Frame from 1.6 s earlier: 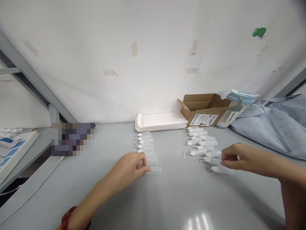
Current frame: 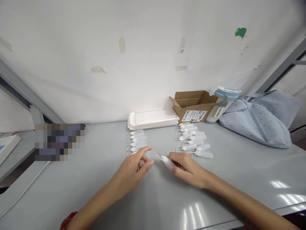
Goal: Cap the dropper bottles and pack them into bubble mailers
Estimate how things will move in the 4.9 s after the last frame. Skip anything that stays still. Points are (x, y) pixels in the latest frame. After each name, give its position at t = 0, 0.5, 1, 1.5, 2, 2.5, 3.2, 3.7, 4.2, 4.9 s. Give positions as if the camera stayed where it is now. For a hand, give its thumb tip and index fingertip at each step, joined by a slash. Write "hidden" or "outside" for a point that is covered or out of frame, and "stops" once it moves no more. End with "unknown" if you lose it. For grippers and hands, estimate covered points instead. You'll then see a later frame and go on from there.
translucent dropper bottle: (168, 162) (172, 167) (173, 168) (172, 168) (172, 171) (168, 163) (158, 133) (154, 130) stops
left hand: (152, 160)/(153, 150) (153, 166)/(155, 171) (155, 163)/(157, 168) (156, 163)/(157, 169) (156, 168)/(159, 176) (153, 160)/(153, 169) (142, 149)/(143, 148) (145, 155)/(147, 159) (147, 155)/(146, 163) (147, 154)/(145, 162)
right hand: (171, 167)/(177, 170) (172, 164)/(176, 175) (172, 166)/(178, 176) (171, 166)/(177, 176) (168, 169)/(177, 178) (166, 165)/(166, 170) (155, 135)/(155, 132) (153, 133)/(151, 130) (173, 127)/(169, 128) (189, 125)/(186, 121)

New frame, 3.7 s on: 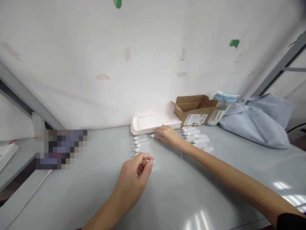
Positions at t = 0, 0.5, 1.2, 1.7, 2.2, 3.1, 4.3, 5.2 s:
translucent dropper bottle: hidden hidden (197, 128) (184, 129) (170, 147) (168, 152) (169, 160) (167, 157)
left hand: (153, 161)/(154, 164) (156, 161)/(154, 169) (155, 159)/(153, 167) (153, 156)/(152, 161) (152, 156)/(154, 158) (154, 158)/(153, 160) (154, 166)/(155, 169) (155, 161)/(156, 170)
right hand: (156, 138)/(155, 135) (176, 131)/(173, 132) (192, 128)/(189, 125) (188, 129)/(186, 128) (176, 147)/(175, 145) (174, 152)/(172, 149) (175, 161)/(170, 156) (175, 157)/(170, 153)

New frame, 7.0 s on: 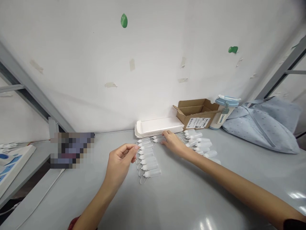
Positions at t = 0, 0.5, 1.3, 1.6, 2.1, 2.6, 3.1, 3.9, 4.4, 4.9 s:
translucent dropper bottle: hidden hidden (199, 134) (189, 131) (171, 153) (170, 156) (171, 154) (172, 156) (172, 160) (170, 163)
left hand: (138, 146)/(137, 154) (139, 146)/(138, 154) (142, 147)/(141, 154) (147, 150)/(147, 155) (155, 159)/(158, 159) (159, 160)/(162, 162) (158, 161)/(162, 163) (159, 163)/(164, 165) (159, 166)/(163, 170) (156, 169)/(162, 178)
right hand: (163, 142)/(163, 137) (185, 132)/(184, 131) (197, 134)/(195, 136) (191, 131)/(188, 133) (175, 154)/(171, 150) (174, 156)/(170, 153) (174, 155)/(170, 152) (175, 156)/(171, 154) (176, 160)/(170, 157) (173, 164)/(167, 161)

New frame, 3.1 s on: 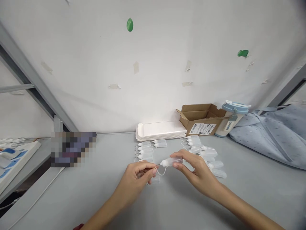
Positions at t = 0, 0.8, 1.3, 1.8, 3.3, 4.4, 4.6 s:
translucent dropper bottle: (171, 162) (172, 165) (172, 168) (169, 171) (169, 171) (170, 172) (170, 170)
left hand: (157, 169)/(161, 171) (158, 171)/(162, 174) (157, 174)/(162, 179) (155, 177)/(160, 188) (155, 170)/(156, 183) (157, 172)/(156, 186) (153, 166)/(154, 177)
right hand: (175, 163)/(170, 160) (175, 165)/(171, 162) (176, 169)/(170, 165) (173, 173)/(167, 169) (174, 173)/(169, 167) (175, 176)/(170, 169) (174, 174)/(170, 166)

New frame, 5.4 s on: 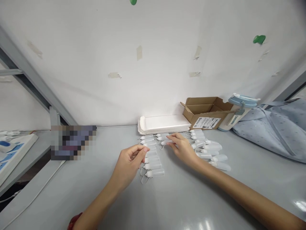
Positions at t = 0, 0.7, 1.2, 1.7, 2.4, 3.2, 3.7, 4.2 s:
translucent dropper bottle: hidden hidden (212, 148) (212, 147) (175, 157) (172, 164) (173, 165) (171, 175)
left hand: (148, 147)/(149, 152) (142, 142)/(144, 127) (148, 153)/(158, 148) (136, 153)/(134, 140) (157, 162)/(160, 162) (158, 160)/(162, 172) (159, 162)/(162, 172) (159, 171)/(160, 186)
right hand: (169, 141)/(165, 138) (186, 134)/(184, 134) (217, 142)/(212, 140) (213, 150)/(210, 146) (176, 156)/(171, 158) (175, 163)/(170, 167) (175, 163)/(171, 168) (175, 173)/(169, 176)

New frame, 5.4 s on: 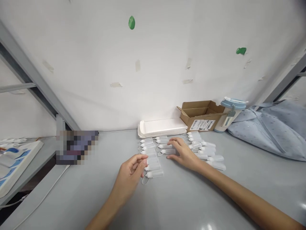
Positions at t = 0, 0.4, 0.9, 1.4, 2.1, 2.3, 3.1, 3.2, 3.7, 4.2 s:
translucent dropper bottle: hidden hidden hidden (202, 143) (190, 153) (178, 171) (175, 178) stops
left hand: (147, 160)/(148, 159) (147, 160)/(148, 159) (146, 159)/(147, 159) (146, 159)/(146, 159) (151, 162)/(152, 162) (158, 170)/(160, 165) (162, 169)/(161, 180) stops
right hand: (168, 156)/(166, 146) (169, 152)/(166, 149) (173, 148)/(170, 143) (200, 142)/(197, 141) (186, 153)/(182, 151) (176, 169)/(170, 171) (173, 175)/(167, 175) stops

